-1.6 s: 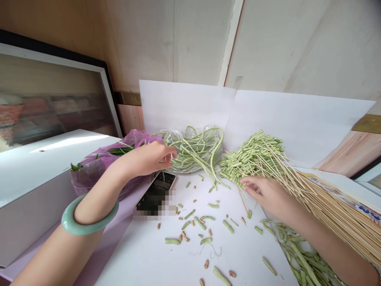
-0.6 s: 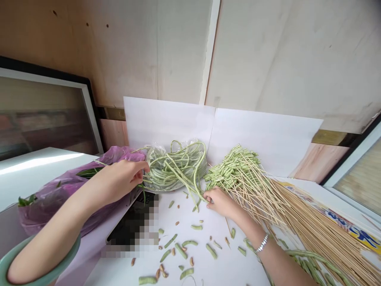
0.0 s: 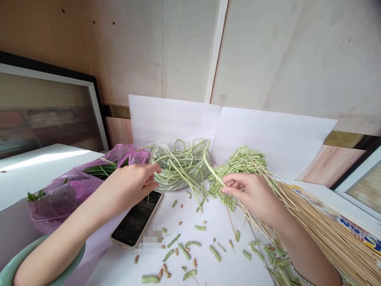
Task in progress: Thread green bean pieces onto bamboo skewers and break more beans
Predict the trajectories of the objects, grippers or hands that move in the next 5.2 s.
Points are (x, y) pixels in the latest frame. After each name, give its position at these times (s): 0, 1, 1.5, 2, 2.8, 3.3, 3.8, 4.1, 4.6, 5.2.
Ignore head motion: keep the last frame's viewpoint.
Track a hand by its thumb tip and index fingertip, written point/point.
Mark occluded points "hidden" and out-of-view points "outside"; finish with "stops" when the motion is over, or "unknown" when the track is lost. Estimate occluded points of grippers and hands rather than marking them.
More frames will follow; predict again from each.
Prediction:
long green bean: (211, 169) (193, 197) (204, 200) (216, 203) (233, 177) (223, 200) (244, 181) (287, 175) (271, 213) (235, 211)
left hand: (155, 178)/(161, 176) (196, 246)/(195, 259) unknown
right hand: (222, 187)/(220, 189) (193, 238)/(205, 238) unknown

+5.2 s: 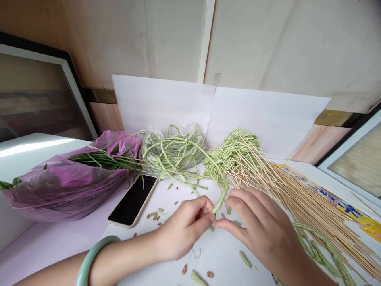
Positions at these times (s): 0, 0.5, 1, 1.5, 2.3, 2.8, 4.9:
long green bean: (224, 184) (211, 196) (210, 197) (213, 202) (219, 205) (220, 203) hidden
bunch of snapped green bean pieces: hidden hidden (183, 211) (200, 219) hidden hidden (188, 220)
left hand: (218, 214)/(210, 222) (207, 244)/(170, 249) (190, 186)/(193, 211) (208, 224)/(206, 234) (201, 254)/(192, 256) (211, 236)/(192, 249) (198, 200)/(195, 230)

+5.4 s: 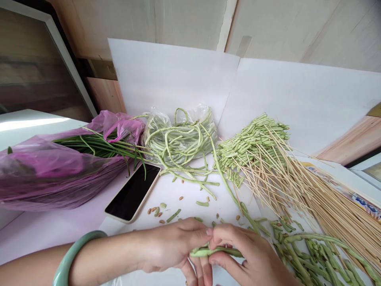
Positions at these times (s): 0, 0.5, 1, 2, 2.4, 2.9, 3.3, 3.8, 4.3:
long green bean: (241, 211) (241, 212) (237, 209) (230, 204) (233, 209) (229, 220) (225, 221) (221, 223) (219, 219)
bunch of snapped green bean pieces: (198, 251) (200, 242) (203, 232) (206, 239) (205, 234) (208, 272) (199, 221) (199, 222) (210, 241)
left hand: (219, 225)/(214, 261) (217, 280)/(195, 282) (217, 217)/(206, 244) (233, 246)/(220, 267) (228, 241)/(209, 254) outside/(190, 283) (207, 205)/(205, 230) (204, 205)/(214, 233) (224, 253)/(220, 271)
right hand: (221, 247)/(214, 250) (216, 265)/outside unknown

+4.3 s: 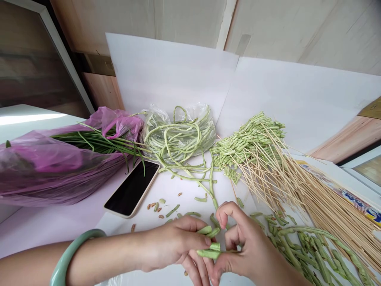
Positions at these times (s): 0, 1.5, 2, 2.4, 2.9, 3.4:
long green bean: (217, 213) (231, 210) (229, 204) (229, 203) (231, 221) hidden
bunch of snapped green bean pieces: (208, 233) (202, 227) (200, 224) (200, 229) (198, 279) (203, 267)
left hand: (221, 243)/(217, 260) (214, 231)/(205, 248) (208, 225)/(212, 239) (222, 245)/(211, 244) outside (197, 282)/(191, 276)
right hand: (213, 264)/(224, 231) (243, 266)/(222, 249) (218, 240)/(210, 232) (222, 238)/(215, 225) outside unknown

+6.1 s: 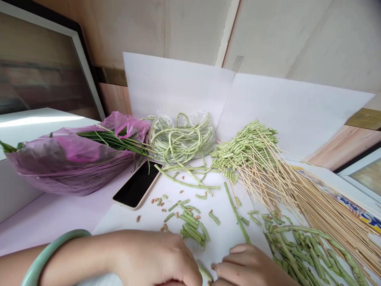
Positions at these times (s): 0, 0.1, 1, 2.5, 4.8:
long green bean: (241, 225) (244, 228) (250, 239) (242, 236) (261, 253)
left hand: outside outside/(178, 285) (202, 262)/(185, 260) (220, 267)/(206, 257) (219, 284)/(196, 264)

